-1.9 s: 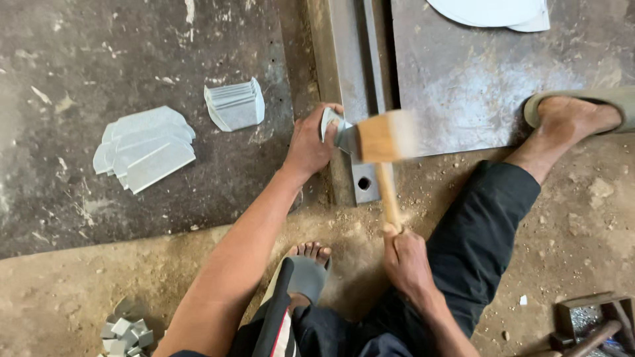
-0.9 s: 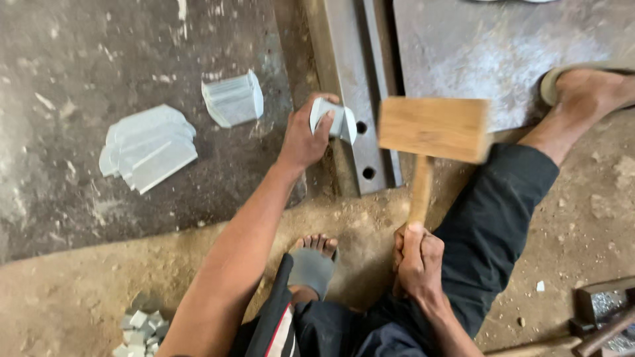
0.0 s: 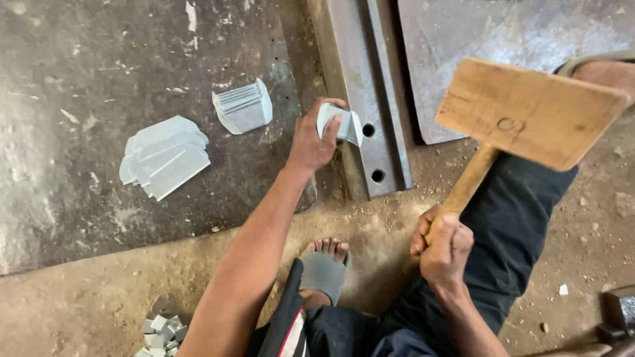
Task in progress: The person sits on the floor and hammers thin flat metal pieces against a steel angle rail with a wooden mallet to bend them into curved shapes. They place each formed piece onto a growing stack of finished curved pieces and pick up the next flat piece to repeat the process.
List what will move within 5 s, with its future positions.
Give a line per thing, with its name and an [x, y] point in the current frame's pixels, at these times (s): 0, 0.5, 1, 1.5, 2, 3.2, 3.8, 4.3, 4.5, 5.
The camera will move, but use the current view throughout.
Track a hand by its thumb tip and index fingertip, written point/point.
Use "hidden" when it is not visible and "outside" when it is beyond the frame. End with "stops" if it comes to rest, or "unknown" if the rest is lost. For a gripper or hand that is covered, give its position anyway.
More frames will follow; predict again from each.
wooden mallet: [508, 131] [407, 162] [404, 154] [397, 149] [401, 143] [400, 155] [437, 172] [396, 174] [520, 238] [425, 149]
thin sheet metal piece: [340, 123] [282, 176] [264, 173] [254, 115] [244, 125] stops
thin sheet metal piece: [179, 172] [179, 172] [179, 172] [179, 172] [179, 158] [349, 153] [341, 154] stops
left hand: [338, 115]/[340, 104] [270, 153]/[288, 166] [252, 185]/[237, 174] [247, 120]/[242, 104] [194, 165]/[165, 149] [338, 152]/[345, 140] [331, 151]/[342, 139] [333, 150]/[343, 138] [334, 153]/[342, 141] [336, 152]/[331, 142]
right hand: [430, 208]/[415, 226] [413, 223]/[407, 250] [412, 213]/[405, 233] [406, 206]/[399, 232] [408, 201]/[400, 221] [410, 214]/[403, 241] [417, 243]/[417, 256] [409, 261]/[407, 278] [415, 284]/[409, 288] [423, 245]/[409, 260]

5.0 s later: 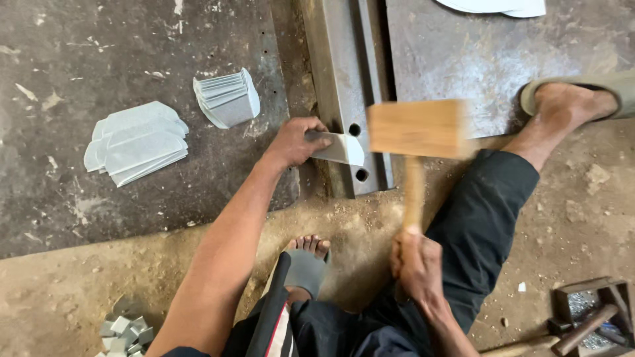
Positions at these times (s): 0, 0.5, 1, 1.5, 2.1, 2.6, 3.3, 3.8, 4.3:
wooden mallet: [416, 145] [395, 160] [424, 188] [396, 174] [418, 151] [402, 113] [401, 152] [470, 182] [472, 144]
thin sheet metal piece: [335, 148] [332, 147] [329, 148] [328, 150] [325, 150] [348, 211] [337, 131] stops
left hand: [329, 143]/[324, 134] [330, 142]/[325, 132] [325, 147]/[323, 137] [326, 148]/[323, 136] [320, 140]/[317, 130] [360, 178]/[355, 154] [328, 141]/[330, 127] [324, 140]/[331, 122] [324, 137]/[330, 120]
right hand: [410, 236]/[396, 251] [400, 242]/[392, 259] [400, 247]/[397, 253] [401, 257]/[402, 255] [400, 238]/[404, 259] [364, 211]/[368, 207] [395, 232]/[389, 247] [407, 251]/[397, 258] [418, 248]/[407, 255]

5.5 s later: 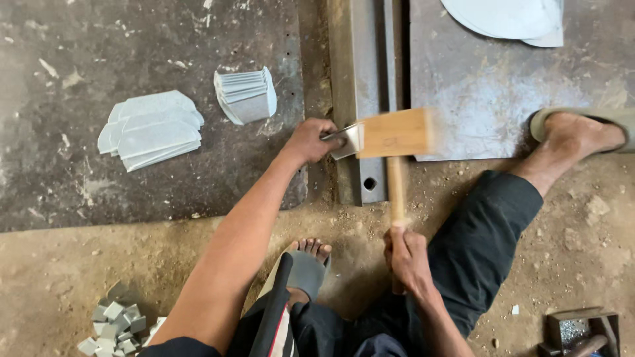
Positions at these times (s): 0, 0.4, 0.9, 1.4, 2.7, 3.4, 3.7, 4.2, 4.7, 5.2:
wooden mallet: [397, 149] [418, 133] [418, 173] [545, 154] [423, 158] stops
thin sheet metal piece: [343, 141] [343, 142] [338, 144] [337, 147] [351, 207] [365, 214] [360, 220] [359, 223] [358, 213] [346, 156]
left hand: [344, 144]/[337, 137] [341, 143]/[334, 135] [334, 148]/[326, 141] [334, 147]/[325, 140] [340, 204]/[337, 187] [328, 186]/[343, 195] [327, 193]/[337, 198] [329, 194]/[332, 205] [332, 185]/[341, 191] [337, 155]/[345, 148]
right hand: [407, 226]/[394, 244] [413, 225]/[402, 243] [404, 242]/[403, 242] [432, 243]/[414, 251] [364, 210]/[369, 196] [398, 210]/[393, 214] [394, 211]/[393, 216] [393, 215]/[390, 222] [390, 205]/[390, 207] [393, 191]/[393, 183]

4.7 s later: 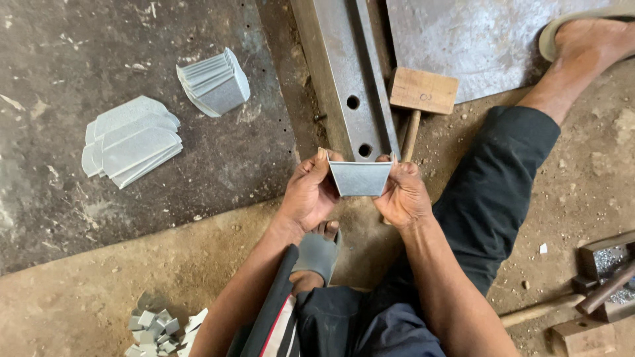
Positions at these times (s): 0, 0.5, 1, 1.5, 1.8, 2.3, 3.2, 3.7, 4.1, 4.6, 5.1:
wooden mallet: [421, 104] [421, 104] [425, 95] [505, 116] [408, 99] [384, 122] [468, 133] [451, 115] [409, 88] [407, 103] [398, 129]
thin sheet metal piece: [360, 178] [335, 119] [338, 113] [341, 115] [341, 118] [341, 123] [344, 119] [348, 119] [346, 114] [355, 118] [355, 124]
left hand: [325, 155]/[337, 159] [323, 120]/[332, 110] [331, 118]/[336, 103] [334, 116]/[340, 104] [332, 120]/[338, 109] [333, 126]/[339, 109] [336, 127]/[338, 111] [339, 125]/[338, 108] [340, 119]/[339, 104] [349, 117]/[346, 114] [353, 122]/[349, 121]
right hand: [393, 163]/[394, 165] [395, 146]/[394, 138] [412, 168]/[407, 186] [420, 196]/[406, 206] [408, 193]/[407, 216] [392, 201]/[395, 226] [417, 218]/[411, 237] [418, 205]/[410, 226] [411, 183]/[404, 203] [408, 179]/[399, 197] [418, 196]/[408, 222]

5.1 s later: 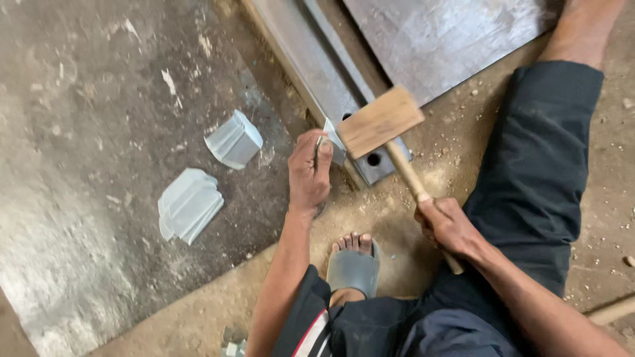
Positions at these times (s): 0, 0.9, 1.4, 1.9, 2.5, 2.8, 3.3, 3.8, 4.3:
wooden mallet: [385, 131] [415, 75] hidden hidden [379, 131] [382, 137] [470, 127] [386, 126] [528, 72]
thin sheet metal piece: [332, 143] [375, 173] [340, 156] [303, 138] [313, 126] stops
left hand: [328, 143]/[329, 141] [360, 151]/[379, 172] [320, 158]/[329, 154] [315, 140]/[306, 122] [305, 120]/[305, 105] stops
right hand: [431, 190]/[429, 218] [396, 162]/[401, 162] unknown

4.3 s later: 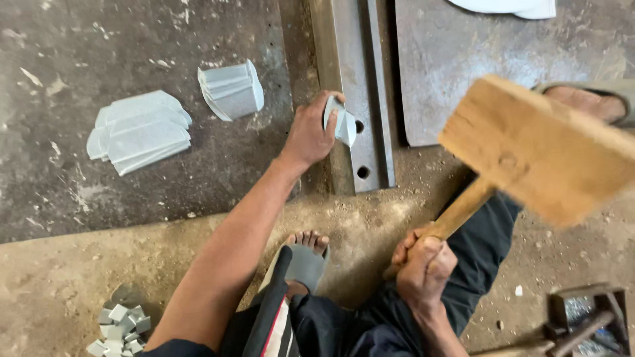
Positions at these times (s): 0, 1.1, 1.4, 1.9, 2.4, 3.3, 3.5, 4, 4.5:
wooden mallet: [526, 164] [436, 147] [472, 158] [413, 134] [389, 153] [384, 146] stops
thin sheet metal piece: [340, 122] [339, 119] [341, 121] [339, 120] [256, 133] [239, 94] [236, 100] stops
thin sheet metal piece: [148, 142] [148, 142] [148, 142] [148, 142] [148, 142] [148, 142] [147, 130] [149, 133] [319, 148]
left hand: [336, 111]/[341, 100] [334, 112]/[336, 101] [335, 115]/[337, 104] [330, 113]/[328, 91] [237, 146]/[225, 149] [229, 96]/[209, 86] [189, 120]/[168, 103] [151, 143]/[126, 122] [302, 139]/[302, 133]
right hand: [411, 228]/[401, 237] [404, 223]/[393, 246] [409, 226]/[397, 238] [402, 211]/[393, 235] [393, 212]/[385, 237] [388, 203]/[378, 229] stops

